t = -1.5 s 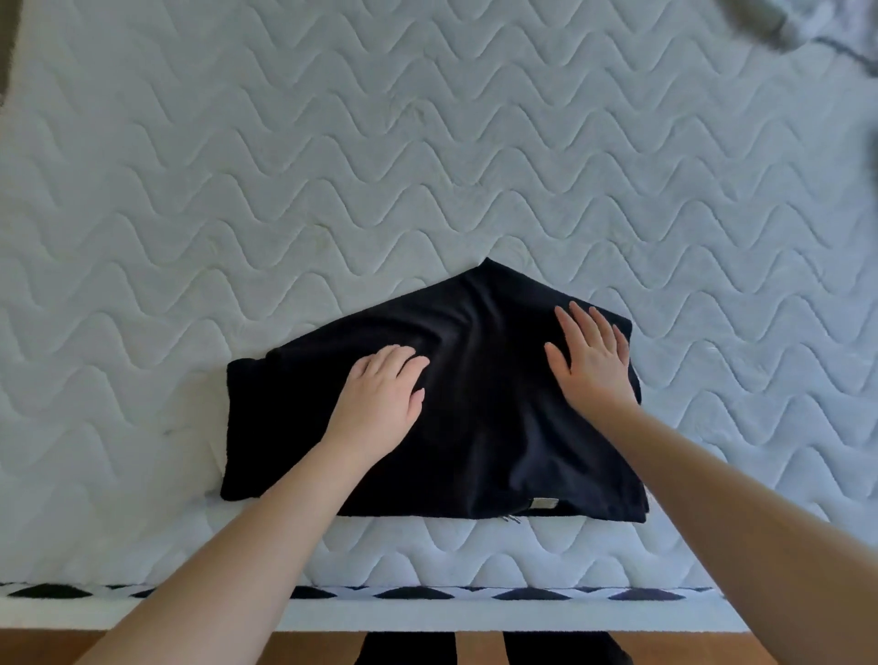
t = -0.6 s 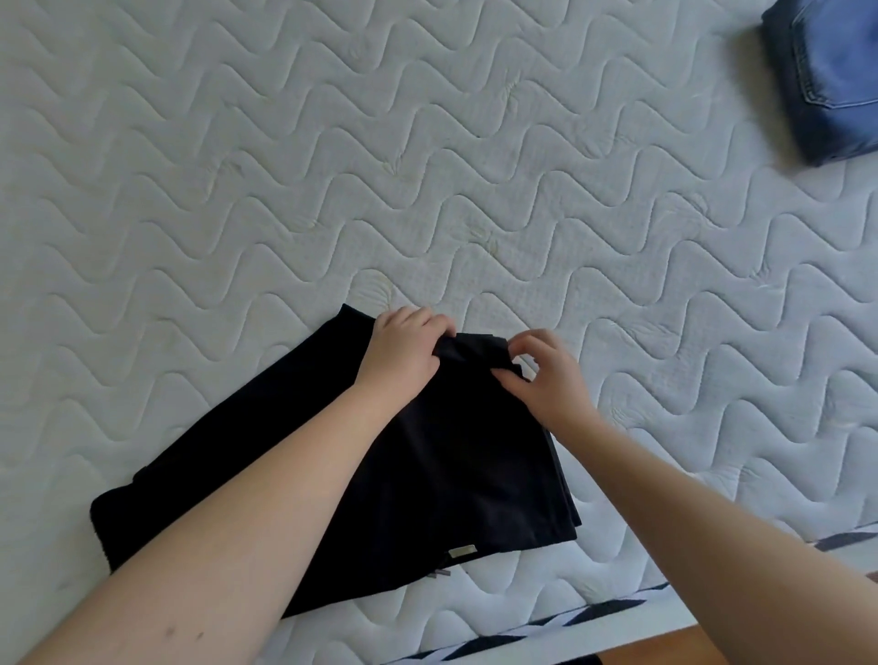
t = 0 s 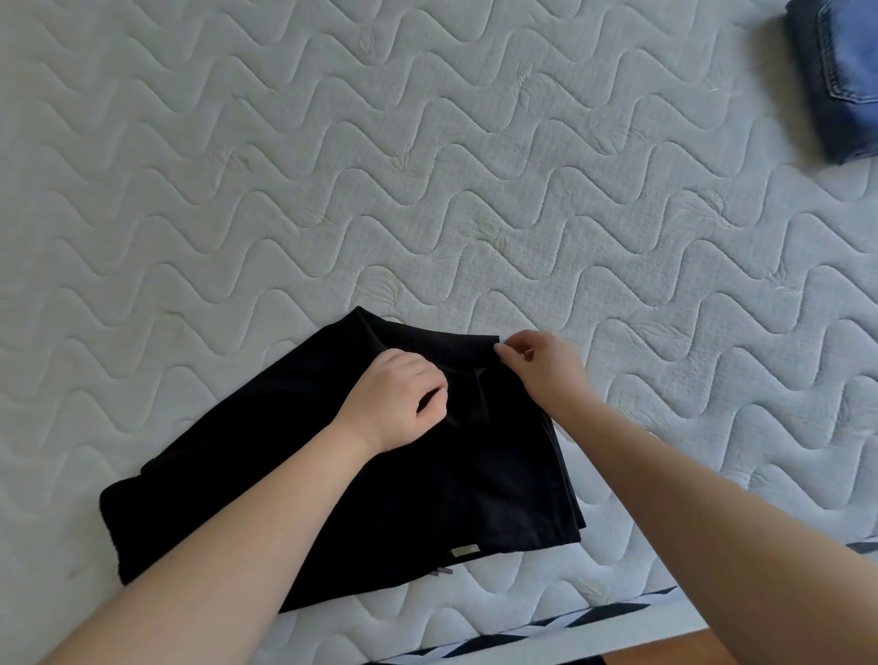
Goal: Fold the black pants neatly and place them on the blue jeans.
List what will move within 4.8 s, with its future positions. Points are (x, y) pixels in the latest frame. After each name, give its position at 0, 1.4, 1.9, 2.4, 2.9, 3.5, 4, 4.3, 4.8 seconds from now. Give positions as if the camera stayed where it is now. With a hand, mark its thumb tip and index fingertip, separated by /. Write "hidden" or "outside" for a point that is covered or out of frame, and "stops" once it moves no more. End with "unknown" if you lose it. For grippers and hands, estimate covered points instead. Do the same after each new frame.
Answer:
black shorts: (384, 473) (380, 468) (370, 467) (367, 469) (361, 470) stops
left hand: (442, 388)/(437, 397) (424, 310)/(412, 298) (367, 295)/(364, 296) (358, 306)/(359, 305) (335, 318)/(370, 305) (352, 310)/(354, 313) (355, 305)/(354, 308) (344, 301)/(353, 303) (352, 328)/(359, 319)
right hand: (497, 346)/(498, 352) (481, 307)/(488, 287) (501, 312)/(503, 300) (491, 283)/(490, 279) (464, 347)/(457, 343) (476, 315)/(487, 303) (484, 281)/(493, 297) (504, 279)/(514, 295) (496, 296)/(501, 276)

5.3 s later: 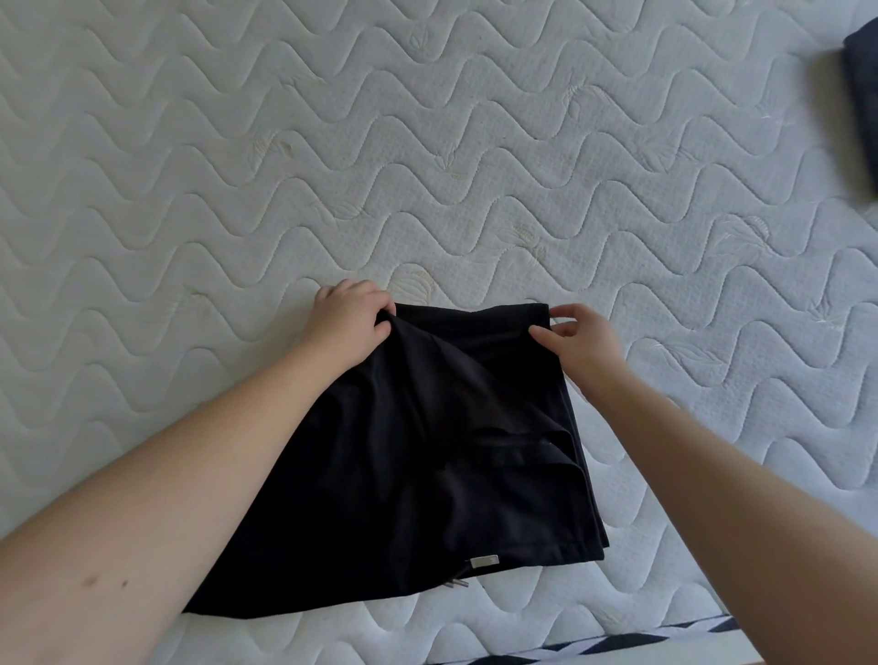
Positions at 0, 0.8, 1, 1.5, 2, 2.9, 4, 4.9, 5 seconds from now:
black shorts: (384, 472) (390, 470) (394, 470) (382, 469) (388, 471) (382, 469) (389, 458) (380, 451) (378, 453)
left hand: (387, 319)/(392, 313) (425, 317)/(423, 301) (419, 300)/(418, 304) (373, 359)/(410, 333) (417, 309)/(412, 293) (405, 316)/(391, 304) (401, 318)/(412, 295) (430, 546)/(417, 495) (407, 547)/(401, 499)
right hand: (530, 324)/(545, 314) (539, 290)/(537, 302) (545, 299)/(543, 315) (460, 471)/(442, 409) (568, 311)/(556, 307) (531, 318)/(530, 278) (548, 311)/(547, 283) (537, 485)/(552, 436) (535, 498)/(548, 452)

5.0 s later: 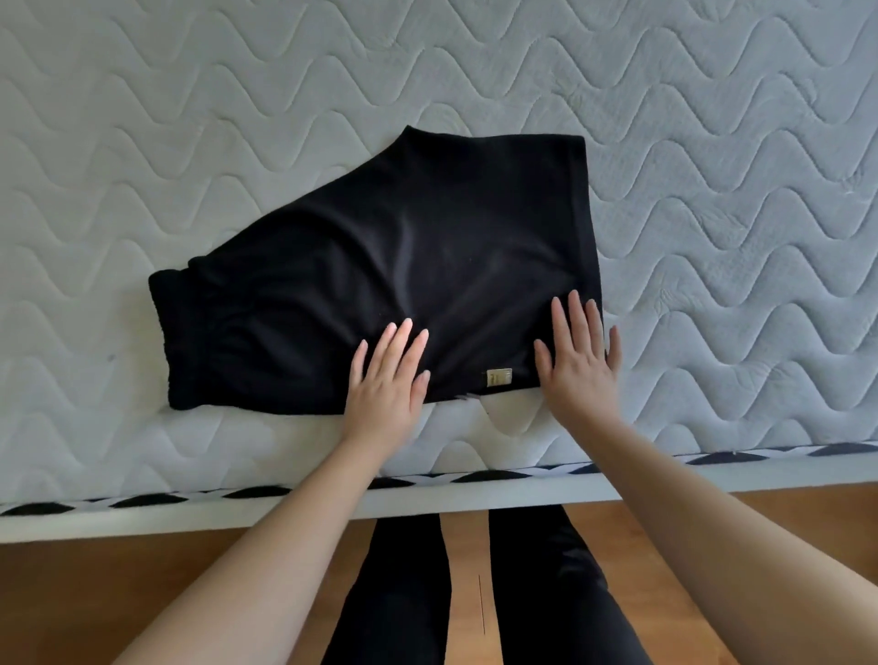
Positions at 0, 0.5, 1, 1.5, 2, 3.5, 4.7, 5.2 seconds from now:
black shorts: (398, 288) (392, 293) (388, 296) (394, 296) (397, 294) (406, 299) (404, 328) (395, 327)
left hand: (421, 371)/(417, 335) (316, 428)/(325, 385) (220, 382)/(171, 371) (196, 376)/(184, 388) (199, 370)/(192, 369) (387, 287)/(393, 272) (410, 300)/(430, 275) (457, 312)/(451, 262)
right hand: (543, 341)/(560, 302) (508, 394)/(526, 356) (577, 366)/(609, 366) (610, 360)/(617, 373) (585, 356)/(594, 372) (498, 275)/(495, 249) (582, 272)/(559, 244) (575, 308)/(563, 272)

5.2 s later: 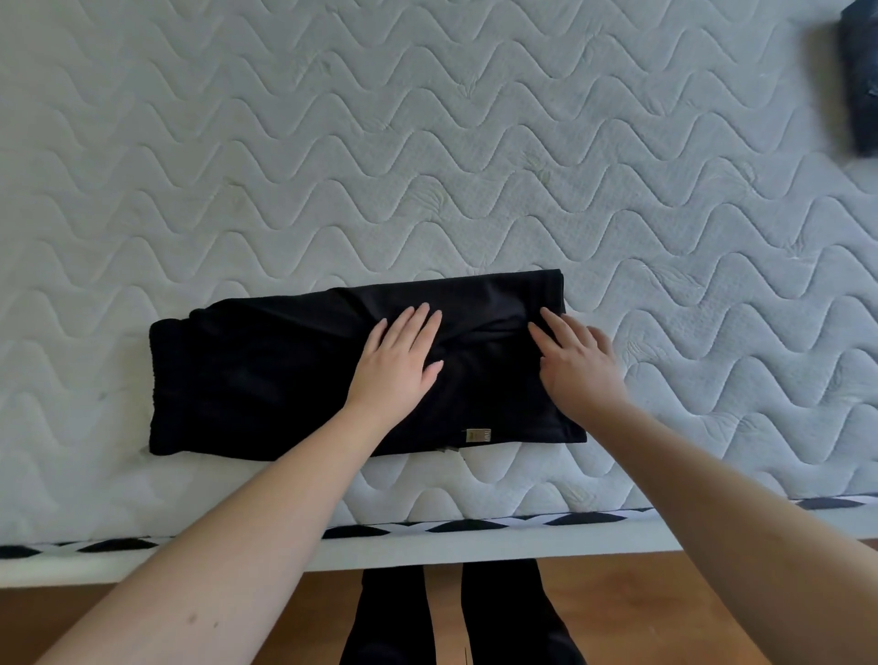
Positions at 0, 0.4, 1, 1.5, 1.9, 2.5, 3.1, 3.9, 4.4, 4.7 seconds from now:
black shorts: (377, 370) (377, 368) (378, 364) (379, 366) (377, 366) (376, 367) (385, 367) (323, 374) (243, 397) (258, 392)
left hand: (436, 358)/(431, 311) (425, 357)/(423, 332) (407, 322)/(406, 324) (413, 347)/(413, 342) (418, 346)/(415, 343) (432, 359)/(436, 316) (404, 370)/(401, 325) (353, 358)/(374, 341) (154, 371)/(183, 354) (148, 364)/(192, 379)
right hand: (548, 356)/(537, 322) (544, 326)/(558, 303) (564, 309)/(557, 314) (568, 313)/(563, 317) (537, 304)/(560, 324) (512, 302)/(551, 310) (555, 311)/(562, 316) (379, 300)/(384, 286) (204, 337)/(210, 318) (176, 348)/(181, 341)

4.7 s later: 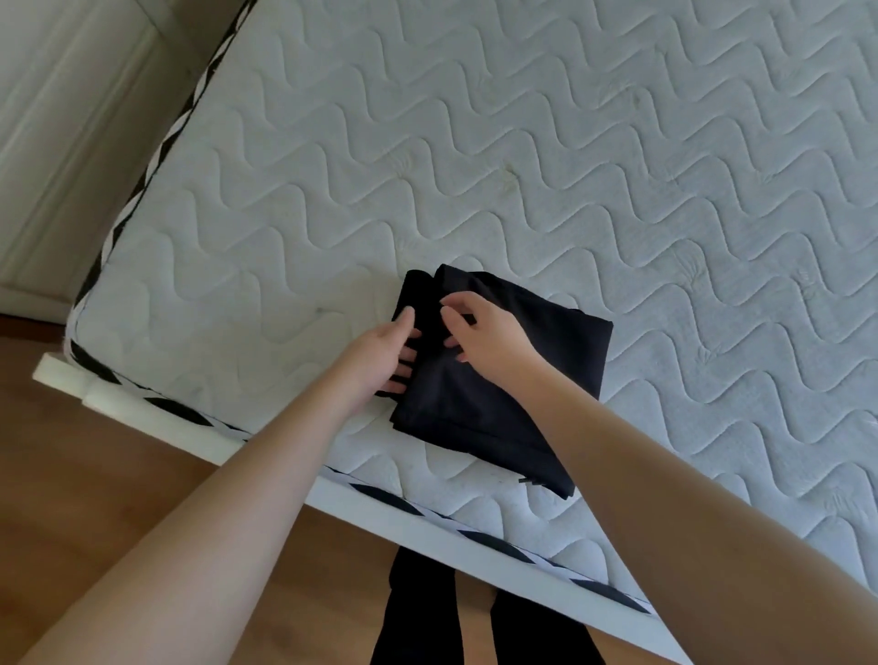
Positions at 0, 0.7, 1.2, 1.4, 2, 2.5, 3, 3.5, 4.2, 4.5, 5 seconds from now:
black shorts: (494, 381) (492, 374) (485, 372) (487, 375) (686, 260) (609, 376) (615, 377) (617, 377) (615, 384) (613, 382) (608, 379)
left hand: (410, 310)/(428, 338) (442, 302)/(434, 299) (445, 295)/(396, 278) (450, 308)/(439, 298) (567, 268)/(596, 207) (479, 399)/(534, 386) (571, 316)/(543, 304) (570, 310)/(564, 291) (614, 293)/(615, 279) (594, 287)/(592, 285) (575, 280)/(560, 281)
right hand: (446, 308)/(440, 301) (581, 340)/(613, 313) (569, 336)/(586, 340) (570, 345)/(578, 341) (781, 327)/(810, 297) (692, 488)/(679, 459) (696, 338)/(714, 305) (684, 340)/(693, 318) (682, 346)/(683, 319) (696, 340)/(702, 327) (688, 316)/(709, 307)

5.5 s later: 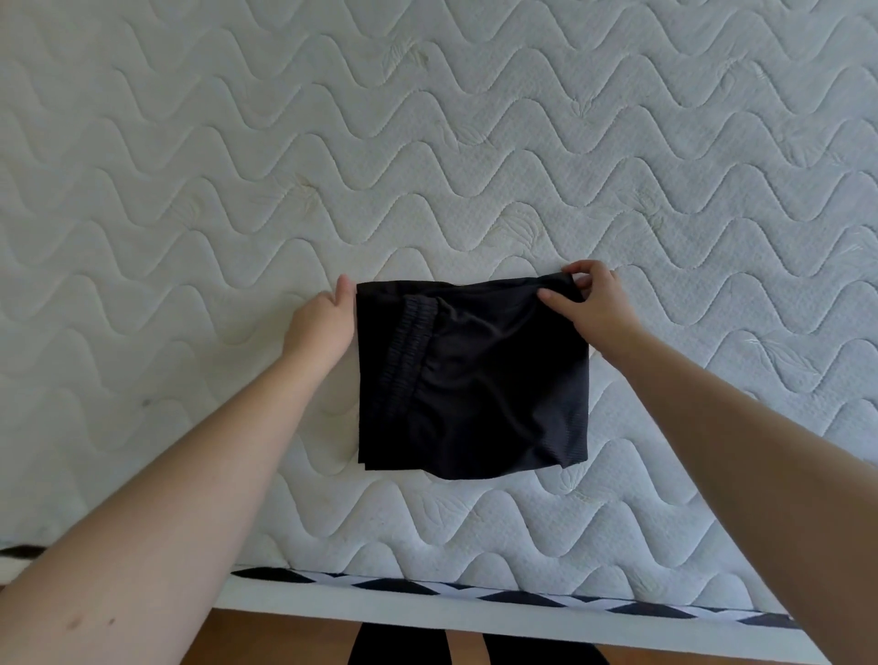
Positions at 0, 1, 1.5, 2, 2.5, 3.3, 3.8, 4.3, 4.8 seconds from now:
black shorts: (473, 376) (567, 474) hidden hidden hidden hidden hidden hidden hidden
left hand: (345, 274)/(347, 314) (442, 465)/(404, 393) unknown
right hand: (539, 288)/(563, 271) (738, 447)/(730, 415) unknown

